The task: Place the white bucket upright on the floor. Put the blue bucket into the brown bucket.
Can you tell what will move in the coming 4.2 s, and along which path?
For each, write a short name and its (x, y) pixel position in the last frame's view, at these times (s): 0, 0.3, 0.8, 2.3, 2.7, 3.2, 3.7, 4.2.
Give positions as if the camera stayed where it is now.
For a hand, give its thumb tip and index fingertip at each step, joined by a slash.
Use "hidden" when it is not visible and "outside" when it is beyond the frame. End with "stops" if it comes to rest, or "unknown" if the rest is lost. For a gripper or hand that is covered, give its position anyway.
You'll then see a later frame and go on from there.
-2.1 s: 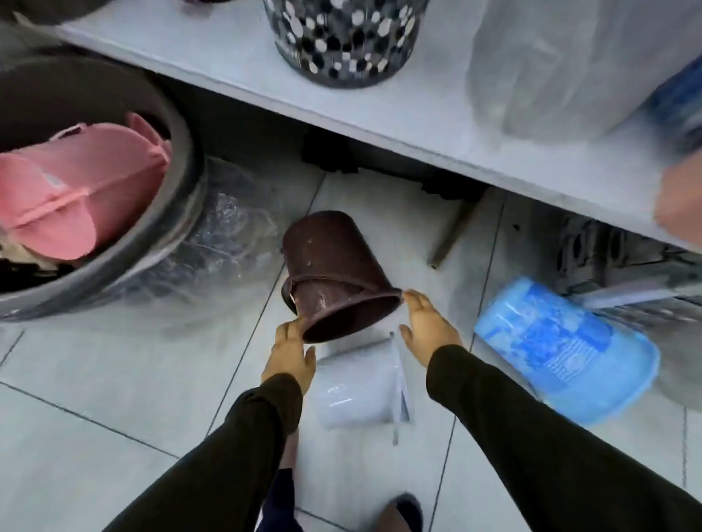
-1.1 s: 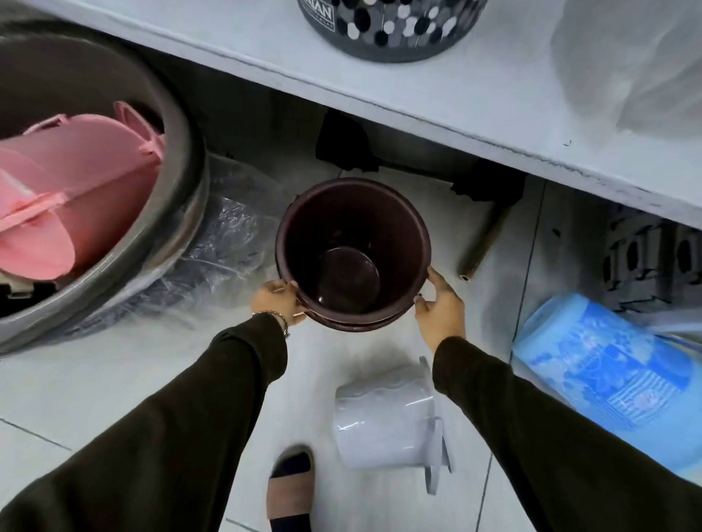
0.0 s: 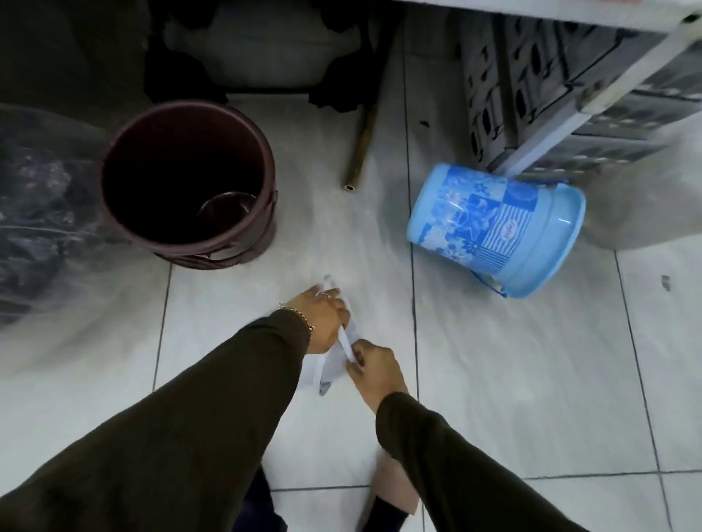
white bucket: (331, 346) (372, 326) (373, 342) (375, 356) stops
blue patterned bucket: (496, 230) (496, 230) (496, 230) (492, 234) (488, 239) (500, 229) (224, 199) (138, 181)
left hand: (334, 329)/(344, 320) (319, 343)/(336, 352) (335, 347)/(363, 325) (447, 263)/(474, 240) (459, 243)/(446, 231) (420, 259)/(426, 231) outside outside
right hand: (347, 363)/(350, 360) (392, 409)/(381, 397) (426, 365)/(422, 338) (495, 287)/(496, 264) (557, 264)/(559, 264) (625, 254)/(645, 221) (356, 197)/(418, 76) (202, 176)/(230, 111)

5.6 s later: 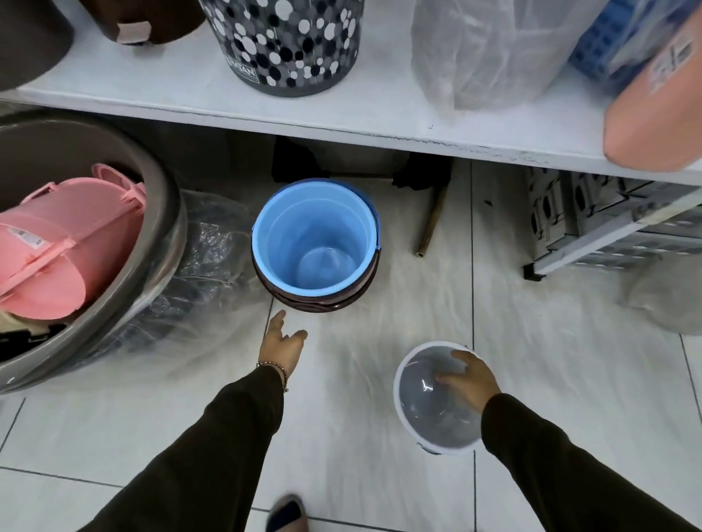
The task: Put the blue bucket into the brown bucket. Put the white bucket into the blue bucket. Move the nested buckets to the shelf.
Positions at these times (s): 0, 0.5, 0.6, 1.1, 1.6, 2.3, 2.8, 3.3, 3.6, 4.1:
brown bucket: (316, 301) (316, 301) (316, 301) (316, 301) hidden hidden (303, 322) (305, 423) outside hidden
white bucket: (439, 397) (435, 390) (439, 382) (427, 258) (318, 238) (334, 271) (330, 272) (331, 310) (319, 275) hidden
blue patterned bucket: (316, 238) (316, 238) (316, 238) (316, 238) (313, 218) (310, 189) (310, 196) (294, 200) outside hidden
left hand: (308, 335)/(289, 314) (421, 429)/(410, 410) (422, 424)/(410, 403) (420, 322)/(383, 298) (273, 267)/(256, 255) (292, 265)/(247, 263) (279, 278)/(253, 266) (249, 372)/(204, 336) outside unknown
right hand: (444, 383)/(451, 362) (486, 431)/(489, 418) (494, 417)/(500, 407) (522, 284)/(530, 262) (356, 238)/(365, 220) (347, 268)/(363, 267) (352, 281)/(364, 273) (383, 343)/(394, 319) (483, 448)/(495, 362) unknown

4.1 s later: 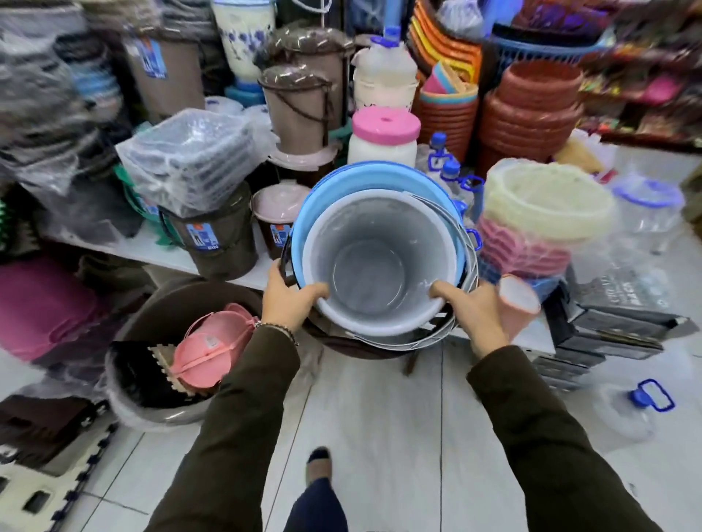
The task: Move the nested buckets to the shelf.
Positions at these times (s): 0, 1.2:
brown bucket: (367, 347) (346, 255)
white bucket: (380, 263) (353, 210)
blue patterned bucket: (376, 180) (358, 180)
left hand: (332, 290)/(294, 259) (327, 206)/(310, 216)
right hand: (431, 289)/(437, 283) (378, 215)/(387, 226)

